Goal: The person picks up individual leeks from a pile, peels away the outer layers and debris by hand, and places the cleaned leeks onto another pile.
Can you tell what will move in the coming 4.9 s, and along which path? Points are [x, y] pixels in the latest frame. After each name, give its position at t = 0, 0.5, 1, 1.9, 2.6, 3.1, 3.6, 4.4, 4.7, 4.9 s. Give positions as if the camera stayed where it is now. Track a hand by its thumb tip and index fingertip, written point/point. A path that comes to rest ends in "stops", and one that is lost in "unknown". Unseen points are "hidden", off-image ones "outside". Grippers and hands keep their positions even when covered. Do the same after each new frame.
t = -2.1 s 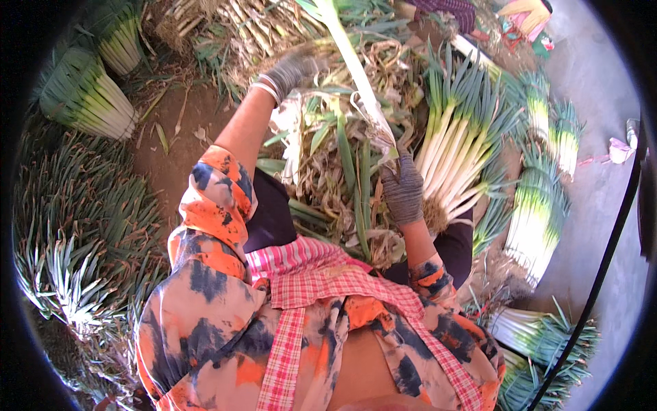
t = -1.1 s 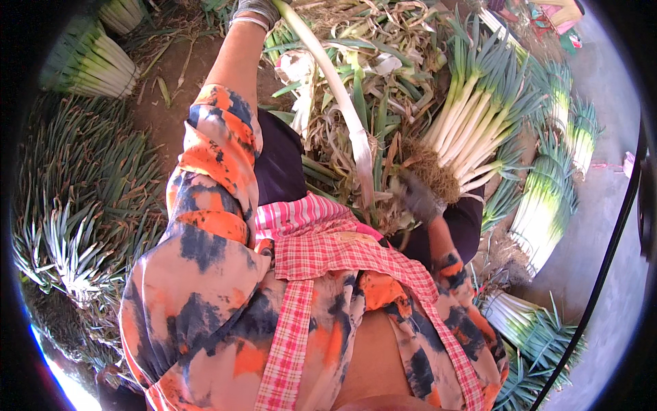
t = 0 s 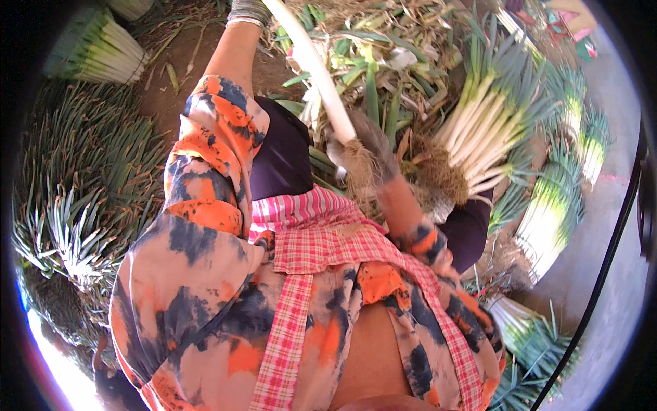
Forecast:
leek with long white stalk: [310, 57] [345, 33] [360, 70] [480, 108] [474, 104] stops
thick leek with green leaves: hidden hidden hidden hidden outside outside [414, 111] [426, 66] [425, 70] [395, 78]
left hand: outside outside [369, 6]/[368, 9] [391, 80]/[386, 70] [282, 4]/outside [319, 13]/[317, 9] [377, 157]/[378, 150] [393, 114]/[397, 100] [412, 27]/[390, 40] [399, 4]/[396, 11]
right hand: [329, 145]/[345, 111] [361, 126]/[380, 95] [372, 147]/[362, 145] [449, 133]/[470, 129] [445, 141]/[460, 130] [442, 138]/[462, 128] [401, 164]/[396, 160] [414, 139]/[411, 126] [424, 154]/[413, 142] [397, 156]/[399, 148]

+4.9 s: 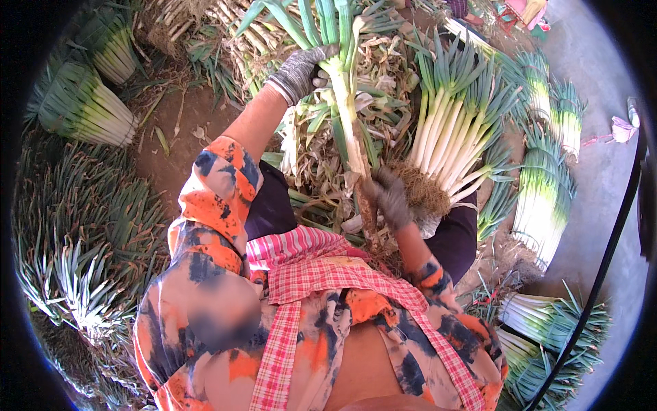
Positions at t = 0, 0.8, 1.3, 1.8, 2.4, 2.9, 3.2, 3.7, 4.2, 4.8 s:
thick leek with green leaves: [347, 113] [337, 112] [345, 117] [336, 116] [335, 93] [337, 82] [304, 83] [299, 91] [305, 96] [307, 102]
left hand: [336, 47]/[337, 53] [334, 49]/[335, 55] [327, 48]/[339, 52] [327, 42]/[328, 47] [313, 40]/[321, 50] [308, 29]/[314, 41] [261, 14]/[274, 21] [248, 23]/[253, 26] [240, 25]/[249, 25] [205, 37]/[217, 32]
right hand: [364, 181]/[366, 173] [333, 90]/[345, 89] [356, 85]/[344, 84] [362, 223]/[362, 219] [348, 129]/[348, 103] [386, 103]/[384, 103] [379, 181]/[381, 176] [340, 157]/[333, 140] [349, 144]/[359, 116] [380, 214]/[376, 206]

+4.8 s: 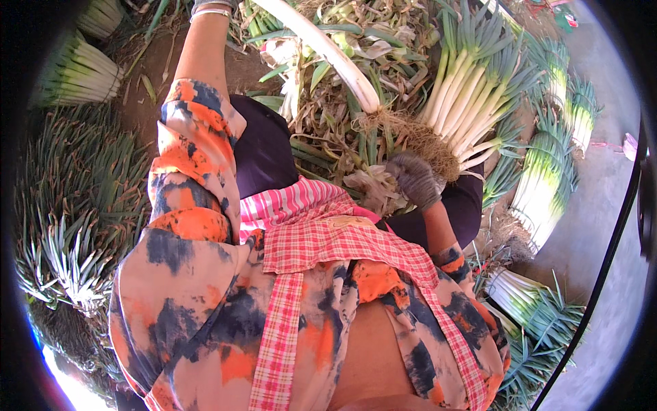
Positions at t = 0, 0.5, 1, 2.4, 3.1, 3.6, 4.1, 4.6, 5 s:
thick leek with green leaves: [318, 43] [331, 34] outside [369, 61] [368, 55] [368, 54] [361, 53] [342, 57] [369, 24]
right hand: [390, 173]/[387, 163] [404, 88]/[399, 71] [360, 100]/[361, 91] [367, 52]/[383, 44] [359, 30]/[371, 25] [359, 24]/[369, 21] [373, 39]/[379, 39] [363, 95]/[365, 86] [378, 55]/[392, 34]

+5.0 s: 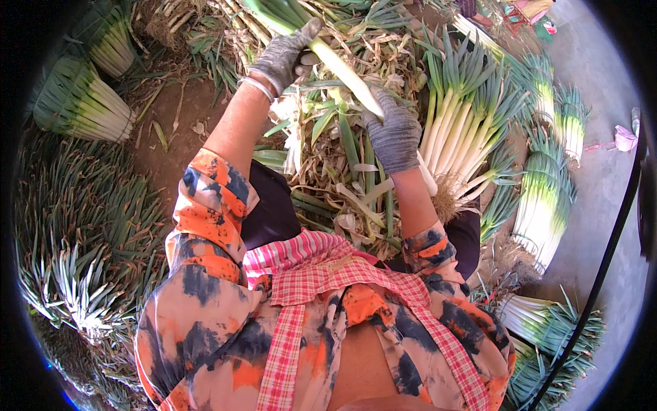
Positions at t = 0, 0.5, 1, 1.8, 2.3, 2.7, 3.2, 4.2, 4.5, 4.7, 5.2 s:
thick leek with green leaves: [354, 84] [357, 85] [357, 79] [323, 102] [316, 99] [311, 106] [309, 113] [272, 107] [272, 111] [281, 113] [276, 79]
left hand: [317, 25]/[318, 38] [314, 22]/[330, 22] [334, 37]/[338, 38] [240, 15]/[247, 17] [222, 20]/[231, 17] [227, 11]/[235, 17] [208, 21]/[228, 12] [162, 47]/[176, 30] [160, 44]/[171, 27] [166, 39]/[183, 23] [224, 15]/[252, 9]
right hand: [365, 112]/[376, 91] [372, 77]/[372, 73] [387, 94]/[390, 89] [398, 181]/[394, 170] [364, 156]/[375, 142] [383, 159]/[377, 150] [368, 162]/[362, 155] [338, 159]/[333, 128] [343, 159]/[333, 134] [362, 162]/[338, 135] [324, 157]/[338, 110]

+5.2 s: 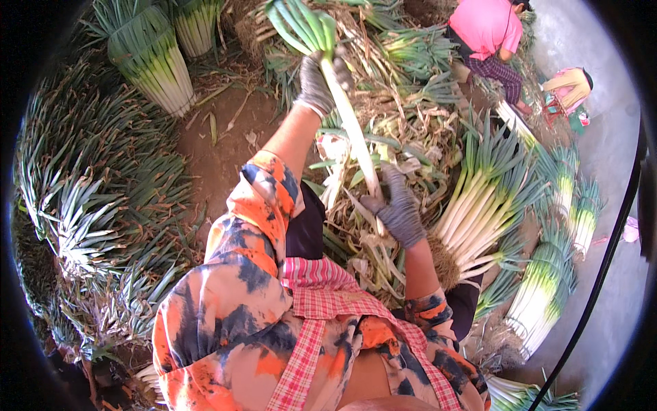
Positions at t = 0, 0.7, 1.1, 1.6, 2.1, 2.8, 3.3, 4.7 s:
thick leek with green leaves: [349, 121] [393, 124] [403, 135] [402, 151] [400, 142] [470, 193] stops
leek with fanned green leaves: hidden hidden hidden hidden hidden [394, 88] [413, 92] [450, 136]
left hand: [320, 49]/[343, 53] [387, 90]/[392, 95] [416, 129]/[415, 129] [414, 137]/[407, 127] [402, 108]/[399, 103] [366, 94]/[362, 86] [374, 105]/[372, 94] [415, 124]/[410, 121]
right hand: [365, 198]/[387, 163] [377, 184]/[387, 170] [375, 193]/[383, 183] [368, 205]/[375, 199] [370, 187]/[382, 184] [380, 117]/[377, 117] [373, 120]/[377, 112] [410, 213]/[413, 208]

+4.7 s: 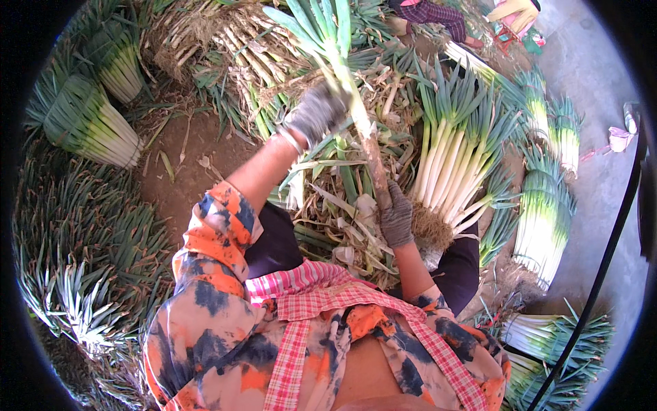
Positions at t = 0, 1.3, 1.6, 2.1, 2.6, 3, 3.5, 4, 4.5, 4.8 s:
leek with fanned green leaves: [362, 123] [300, 150] [303, 145] [315, 148] [302, 144] [302, 153] [296, 150] [289, 155] [304, 181] [310, 166]
left hand: [353, 98]/[348, 96] [320, 77]/[325, 77] [303, 66]/[314, 68] [329, 79]/[339, 78] [313, 77]/[333, 78] [333, 79]/[333, 84] [324, 81]/[327, 89] [272, 53]/[273, 54] [257, 56]/[259, 58] [230, 55]/[240, 58]
right hand: [377, 192]/[380, 183] [334, 119]/[340, 114] [325, 139]/[328, 134] [335, 138]/[344, 127] [339, 143]/[348, 109] [345, 120]/[344, 118] [341, 112]/[341, 106] [356, 186]/[360, 175] [379, 264]/[382, 259] [384, 263]/[386, 247]

